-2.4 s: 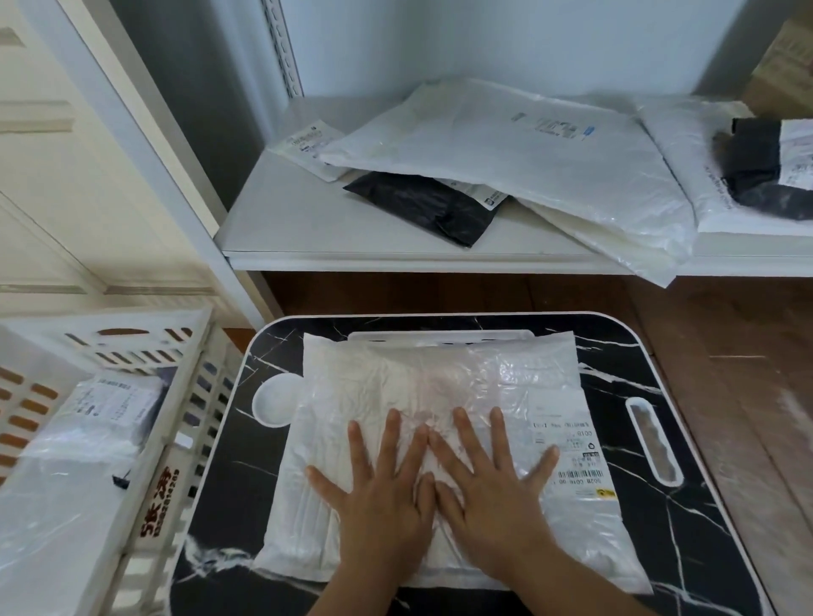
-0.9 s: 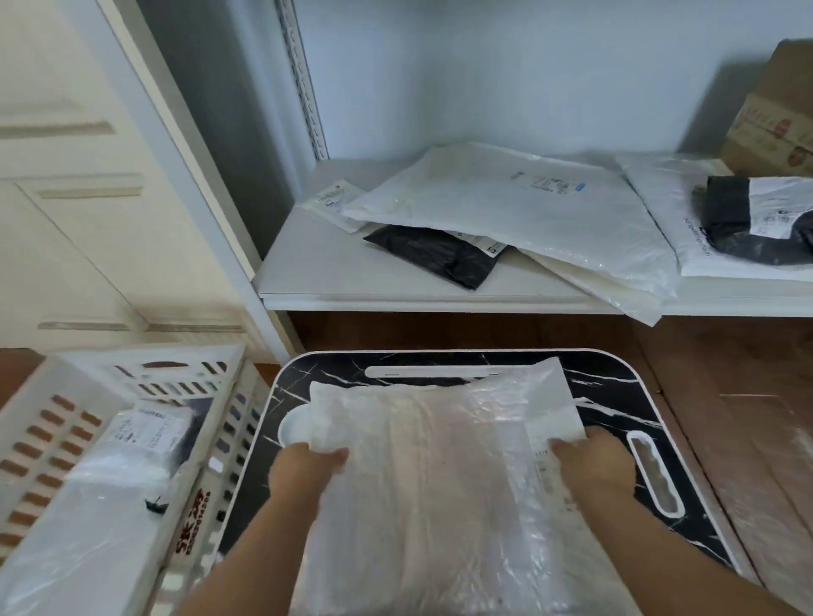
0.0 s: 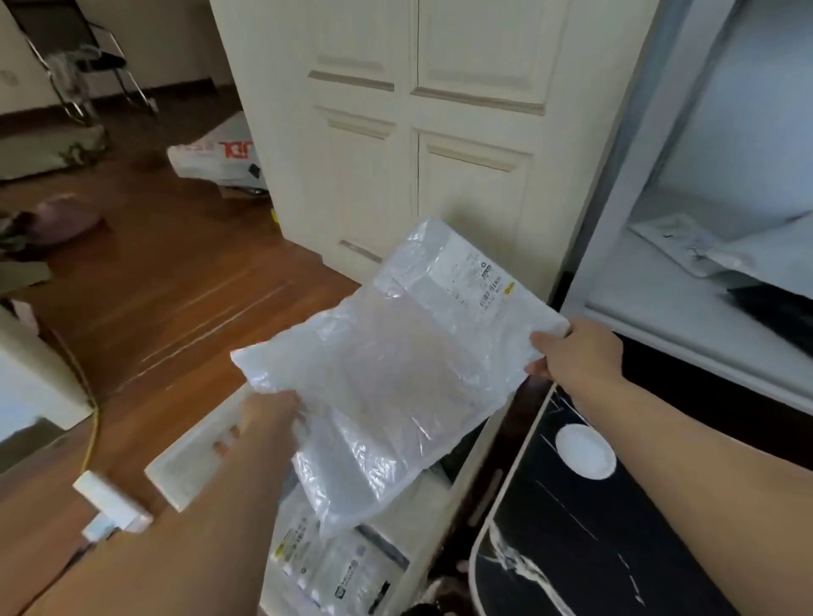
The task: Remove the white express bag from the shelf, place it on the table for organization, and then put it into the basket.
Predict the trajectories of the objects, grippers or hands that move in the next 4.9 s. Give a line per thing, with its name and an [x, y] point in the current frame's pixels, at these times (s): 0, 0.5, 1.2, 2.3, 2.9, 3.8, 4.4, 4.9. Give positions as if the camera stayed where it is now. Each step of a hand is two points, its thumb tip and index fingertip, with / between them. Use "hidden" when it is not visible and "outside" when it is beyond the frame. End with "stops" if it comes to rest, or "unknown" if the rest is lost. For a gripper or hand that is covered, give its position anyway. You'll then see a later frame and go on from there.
translucent white express bag with pinkish contents: [394, 375] [367, 469] [364, 486] [366, 397] stops
large white padded express bag with blue-marked label: [775, 257] [775, 257] [775, 257] [775, 257] [775, 257] outside outside outside
left hand: [299, 398]/[295, 397] [285, 503]/[284, 449] [389, 507]/[351, 427] [676, 367]/[647, 327] outside outside outside/[802, 438] [725, 446]/[700, 413]
right hand: [534, 335]/[536, 340] [452, 407]/[450, 407] [462, 420]/[462, 419] [769, 403]/[783, 409] outside outside outside outside

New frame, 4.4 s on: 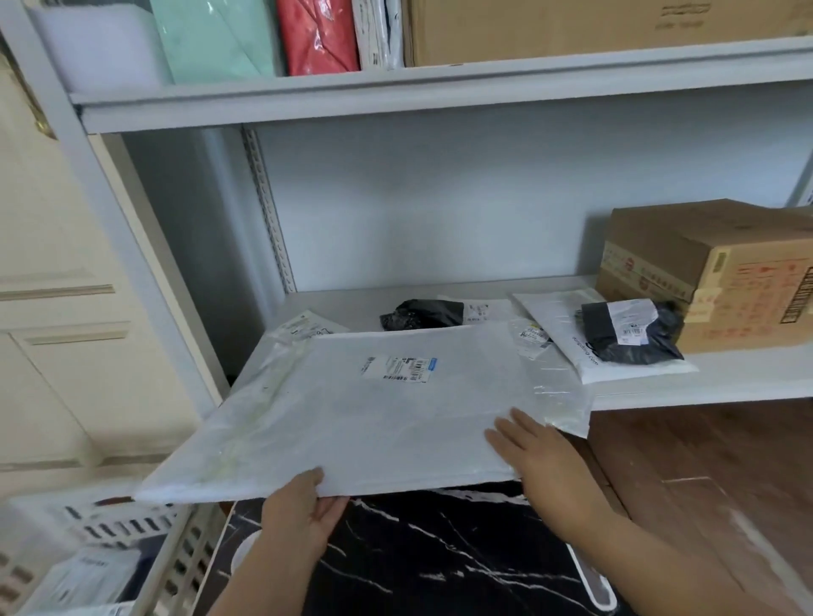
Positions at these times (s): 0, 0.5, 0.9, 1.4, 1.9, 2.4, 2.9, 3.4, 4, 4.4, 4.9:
large white padded express bag with blue-marked label: [368, 413] [334, 508] [340, 444] [351, 440] [464, 498] [373, 550] [403, 567] [405, 575] [386, 584] stops
left hand: [327, 474]/[320, 468] [217, 529]/[218, 506] [200, 484]/[210, 425] [176, 471]/[150, 435] [281, 450]/[152, 392] [277, 428]/[271, 435] [284, 429]/[291, 413] [350, 486]/[349, 434] [433, 585]/[407, 541] [443, 601]/[415, 560] [388, 554]/[364, 521]
right hand: [540, 468]/[498, 448] [479, 522]/[495, 468] [468, 529]/[513, 444] [477, 443]/[482, 417] [466, 371]/[480, 371] [478, 442]/[478, 408] [500, 416]/[507, 392] [487, 466]/[487, 426] [433, 555]/[453, 521] [434, 561]/[458, 529] [420, 539]/[446, 512]

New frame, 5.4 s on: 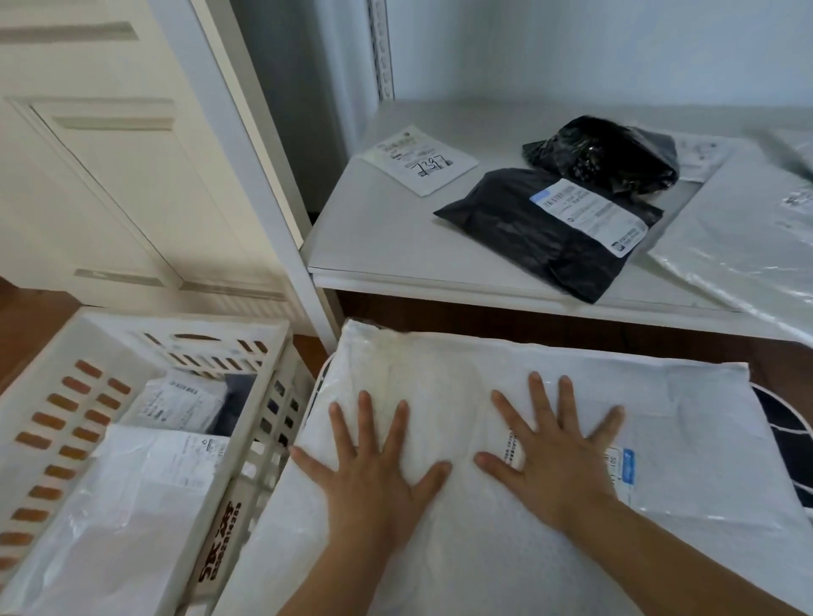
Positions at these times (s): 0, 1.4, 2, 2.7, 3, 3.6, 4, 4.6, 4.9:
large white padded express bag with blue-marked label: [521, 495] [530, 544] [540, 535] [520, 520] [515, 574] outside outside outside [89, 469]
left hand: [448, 458]/[401, 397] outside/[574, 578] [667, 582]/[604, 475] [659, 578]/[602, 478] outside/[564, 526] [509, 551]/[299, 95] unknown
right hand: [484, 459]/[502, 386] outside/[701, 570] [680, 513]/[667, 447] [721, 479]/[791, 471] [780, 606]/[773, 562] unknown

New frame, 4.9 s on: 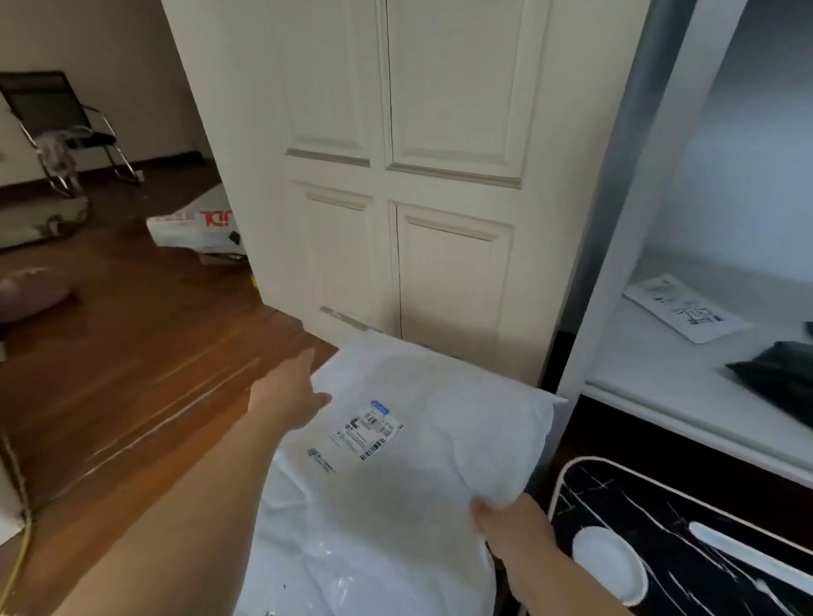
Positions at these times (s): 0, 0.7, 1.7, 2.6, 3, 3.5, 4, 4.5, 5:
large white padded express bag with blue-marked label: [387, 483] [360, 506] [356, 518] [342, 536] [345, 555] [343, 566] [349, 572] [333, 572] [416, 472]
left hand: [332, 390]/[311, 341] [341, 452]/[320, 408] [269, 430]/[269, 380] [374, 533]/[350, 480] [390, 577]/[366, 541] outside/[328, 530] outside/[299, 570] outside/[394, 574] [654, 492]/[625, 416]
right hand: [465, 495]/[495, 491] [485, 491]/[488, 437] outside/[447, 528] [423, 540]/[428, 455] [414, 553]/[396, 468] [434, 569]/[416, 490] [437, 609]/[417, 525] [454, 535]/[448, 487] outside

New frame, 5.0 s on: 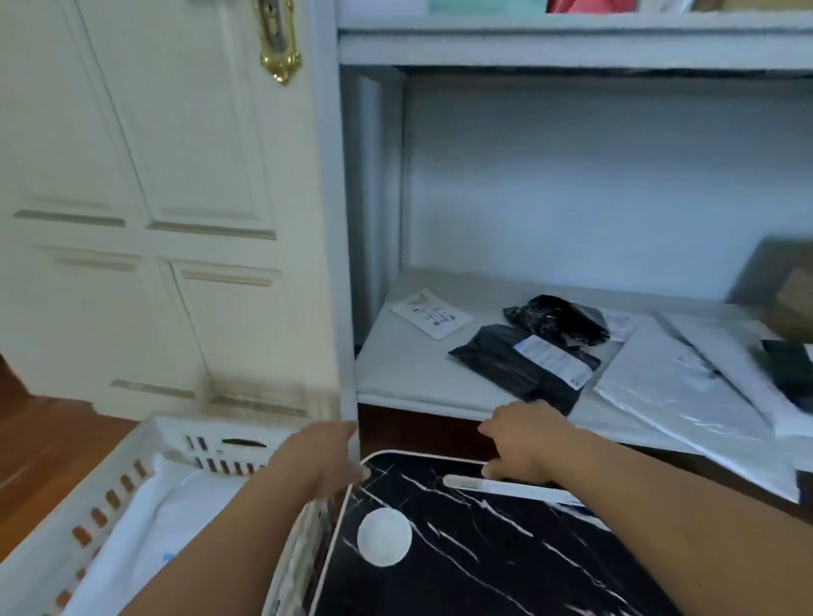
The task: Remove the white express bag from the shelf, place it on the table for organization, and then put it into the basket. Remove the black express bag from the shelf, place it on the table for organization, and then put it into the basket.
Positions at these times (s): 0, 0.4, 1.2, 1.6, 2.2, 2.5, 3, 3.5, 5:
flat black express bag with blue-marked label: [527, 366] [527, 366] [511, 365] [492, 457] [550, 600] [550, 595] [534, 602] [533, 607] [541, 608]
left hand: [372, 465]/[360, 413] [519, 454]/[491, 428] [507, 433]/[490, 432] [467, 453]/[412, 446] [534, 568]/[496, 506] [524, 576]/[502, 520] [559, 592]/[535, 549] [552, 607]/[535, 551] [538, 572]/[521, 526]
right hand: [479, 468]/[484, 432] [608, 474]/[585, 441] [553, 411]/[550, 404] [609, 535]/[587, 532] [641, 569]/[648, 534] [605, 580]/[612, 520] [573, 597]/[570, 546] [567, 602]/[563, 553] [537, 599]/[528, 560]

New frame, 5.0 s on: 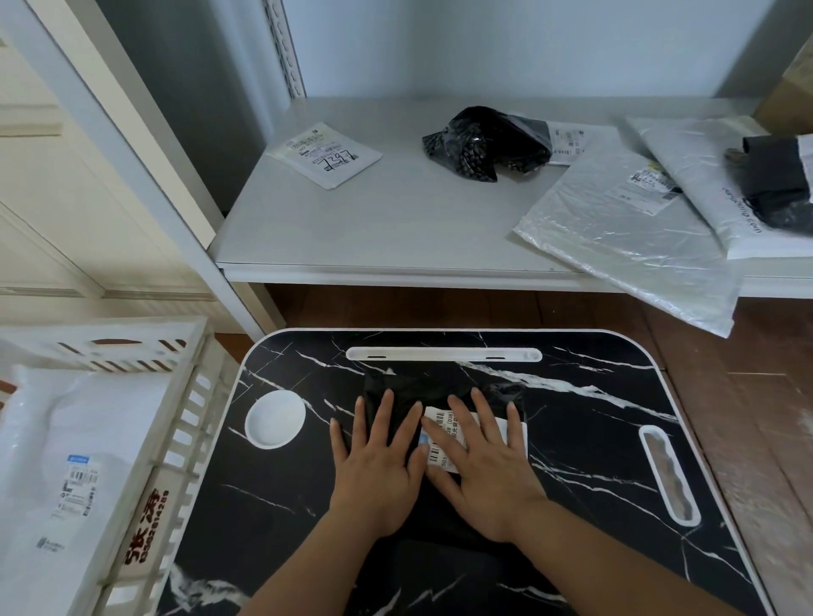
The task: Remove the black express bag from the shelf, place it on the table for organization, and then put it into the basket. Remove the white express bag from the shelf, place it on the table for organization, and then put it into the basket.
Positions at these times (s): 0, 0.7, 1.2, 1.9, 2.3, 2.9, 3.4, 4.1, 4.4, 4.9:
flat black express bag with blue-marked label: [438, 464] [457, 432] [242, 368] [155, 434] [161, 431] [153, 437] [120, 407] stops
thin white express bag with yellow-marked label: [631, 229] [631, 229] [631, 229] [631, 229] [631, 229] [631, 229] [631, 229] [603, 221] [444, 297] [431, 459]
left hand: [426, 439]/[417, 394] [402, 437]/[380, 410] [29, 399]/[57, 405] [57, 438]/[47, 455] [170, 429]/[129, 393] [145, 405]/[127, 377] [209, 303]/[201, 274] [438, 314]/[428, 317] [447, 315]/[441, 321] [345, 464]/[329, 429]
right hand: [426, 461]/[428, 422] [483, 417]/[486, 414] [172, 380]/[196, 353] [77, 434]/[118, 365] [71, 455]/[109, 382] [75, 451]/[108, 382] [356, 342]/[379, 293] [652, 332]/[646, 286] [466, 429]/[459, 402] [521, 450]/[571, 376]

